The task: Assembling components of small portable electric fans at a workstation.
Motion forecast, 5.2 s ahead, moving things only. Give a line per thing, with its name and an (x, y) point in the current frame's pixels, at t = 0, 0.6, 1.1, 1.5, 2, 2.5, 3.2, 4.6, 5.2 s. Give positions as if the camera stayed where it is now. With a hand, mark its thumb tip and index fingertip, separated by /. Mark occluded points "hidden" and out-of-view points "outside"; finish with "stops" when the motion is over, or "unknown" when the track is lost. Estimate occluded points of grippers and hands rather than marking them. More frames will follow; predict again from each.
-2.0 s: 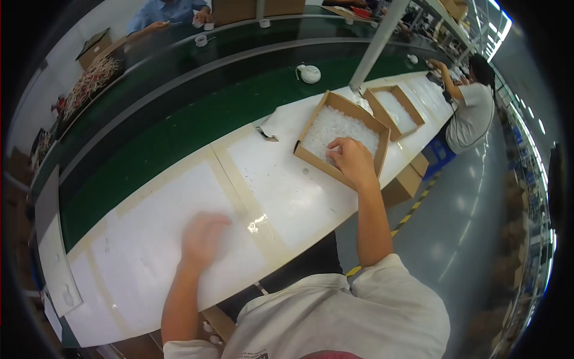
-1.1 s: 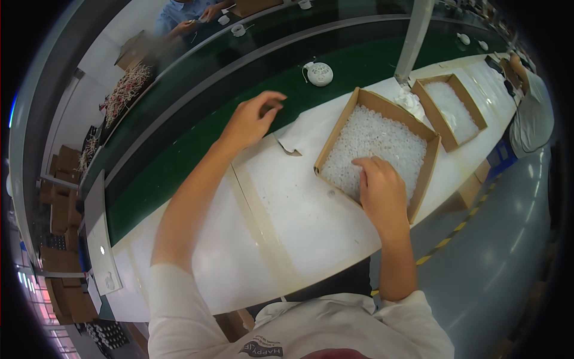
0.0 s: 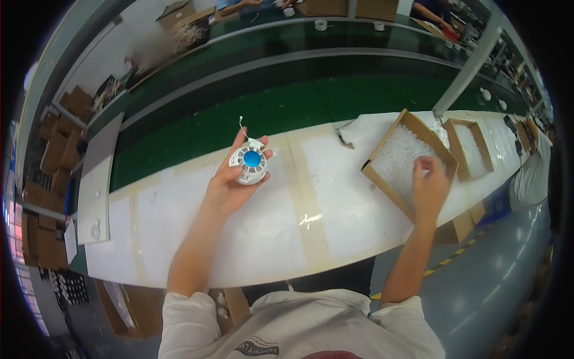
white round mini fan head with blue cap: (251, 162) (217, 193) (232, 199) (238, 203) (241, 203) (246, 207) (247, 224) (262, 216) (261, 222)
left hand: (239, 169)/(244, 127) (236, 187)/(228, 165) (253, 194)/(244, 187) (255, 198)/(247, 190) (258, 201)/(251, 192) (265, 207)/(254, 191) (249, 198)/(276, 187) (287, 240)/(275, 184) (288, 236)/(277, 193)
right hand: (415, 165)/(418, 166) (271, 184)/(271, 179) (269, 189)/(268, 183) (271, 186)/(268, 182) (277, 181)/(272, 177) (272, 193)/(267, 190) (274, 205)/(269, 199) (282, 221)/(269, 207) (279, 222)/(266, 209)

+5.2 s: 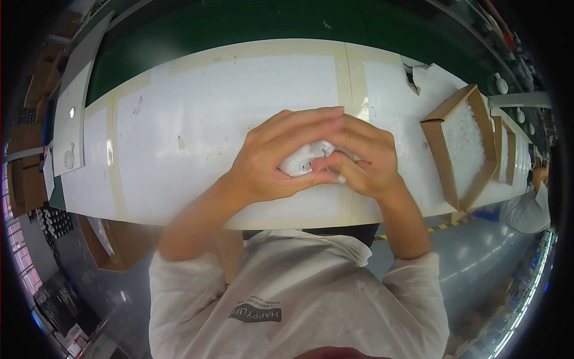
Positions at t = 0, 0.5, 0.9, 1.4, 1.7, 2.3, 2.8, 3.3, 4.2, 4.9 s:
white round mini fan head with blue cap: (307, 159) (307, 169) (303, 148) (306, 154) (311, 153) (305, 157) (308, 149) (304, 124) (304, 134) (303, 136)
left hand: (331, 181)/(337, 120) (332, 181)/(340, 132) (325, 164)/(325, 132) (306, 149)/(308, 143) (305, 148)/(307, 142) (329, 186)/(336, 124) (290, 128)/(331, 125) (289, 108)/(310, 89) (323, 149)/(292, 73) (321, 152)/(291, 79)
right hand: (323, 159)/(312, 138) (321, 167)/(317, 147) (325, 153)/(318, 128) (311, 158)/(312, 132) (314, 157)/(315, 131) (318, 161)/(310, 141) (364, 140)/(363, 116) (444, 142)/(447, 139) (446, 147)/(445, 140) (374, 149)/(374, 134)

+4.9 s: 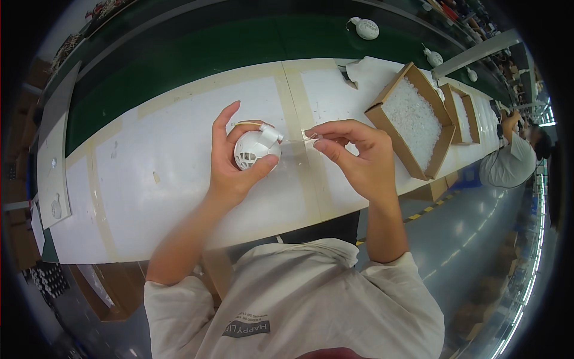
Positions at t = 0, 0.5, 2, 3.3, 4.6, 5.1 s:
white round mini fan head with blue cap: (257, 150) (256, 150) (256, 150) (277, 170) hidden hidden
white round mini fan head with blue cap: (366, 29) (366, 29) (366, 29) (366, 29) (366, 29) (197, 38)
left hand: (274, 159)/(238, 104) (274, 157)/(238, 104) (275, 158)/(238, 105) (295, 171)/(289, 141) (87, 188)/(95, 183) (175, 48)/(169, 37)
right hand: (319, 144)/(316, 131) (318, 143)/(316, 130) (308, 153)/(306, 141) (306, 159)/(306, 149) (399, 121)/(402, 122) (381, 116)/(382, 110)

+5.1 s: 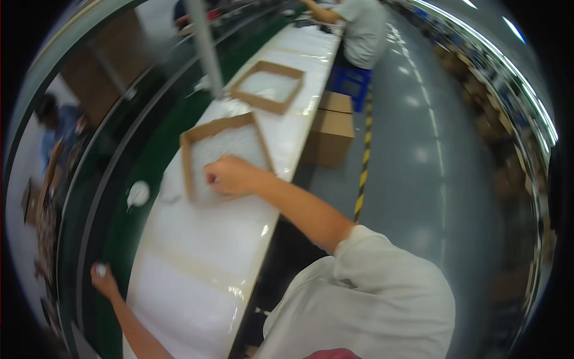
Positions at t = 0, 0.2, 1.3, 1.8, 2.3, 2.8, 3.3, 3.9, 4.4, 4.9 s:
white round mini fan head with blue cap: (100, 270) (101, 266) (160, 311) (162, 310) (168, 306) (182, 301) (203, 307) (191, 299) (194, 289) (184, 297)
left hand: (105, 265)/(96, 262) (96, 264)/(94, 259) (159, 298)/(150, 297) (161, 296)/(153, 297) (166, 296)/(155, 293) (182, 300)/(152, 282) (167, 301)/(168, 275) (189, 306)/(139, 286) (194, 294)/(160, 279) (171, 303)/(172, 281)
right hand: (216, 185)/(212, 181) (219, 175)/(215, 173) (165, 285)/(163, 286) (164, 288)/(163, 292) (168, 288)/(166, 290) (172, 293)/(167, 296) (178, 292)/(168, 293) (180, 303)/(168, 299) (183, 296)/(171, 295) (176, 173)/(173, 169)

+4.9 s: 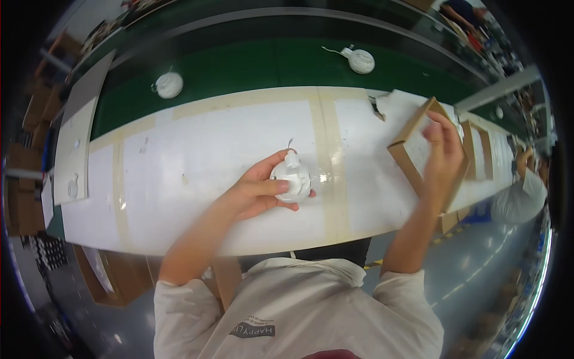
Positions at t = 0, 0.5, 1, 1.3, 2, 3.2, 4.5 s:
white round mini fan head with blue cap: (291, 180) (279, 156) (273, 172) (276, 180) (289, 184) (280, 209) hidden
white round mini fan head with blue cap: (169, 85) (169, 85) (169, 85) (169, 85) (169, 85) (169, 85) (95, 116)
left hand: (285, 175)/(300, 154) (272, 137)/(285, 132) (274, 159)/(281, 148) (278, 173)/(281, 160) (304, 187)/(303, 161) (289, 194)/(302, 173) (104, 111)/(93, 113)
right hand: (435, 124)/(428, 115) (434, 156)/(435, 153) (352, 174)/(355, 163) (303, 180)/(304, 169) (315, 183)/(314, 175) (316, 196)/(310, 174) (456, 183)/(462, 174)

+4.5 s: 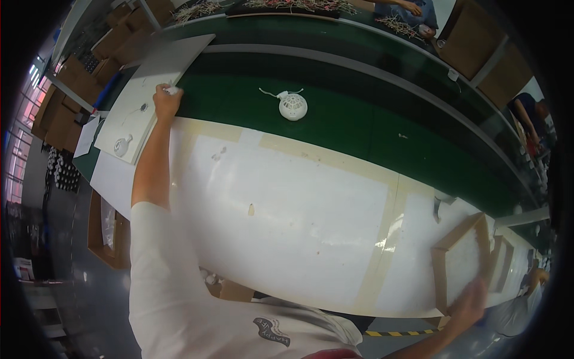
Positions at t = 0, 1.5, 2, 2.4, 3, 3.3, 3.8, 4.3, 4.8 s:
white round mini fan head with blue cap: (171, 91) (352, 245) (354, 239) (350, 235) (358, 249) (350, 259) (349, 248) (348, 220) (360, 244)
left hand: (182, 92)/(170, 87) (355, 244)/(362, 206) (351, 242)/(357, 218) (354, 235)/(355, 220) (359, 243)/(371, 214) (357, 225)/(372, 228) (356, 224)/(363, 217) (352, 201)/(359, 184) (356, 240)/(370, 219)
right hand: (472, 288)/(479, 281) (361, 234)/(365, 216) (375, 236)/(382, 219) (357, 246)/(365, 235) (368, 240)/(378, 220) (367, 244)/(376, 236) (377, 241)/(376, 221) (456, 264)/(457, 259) (460, 256)/(464, 245)

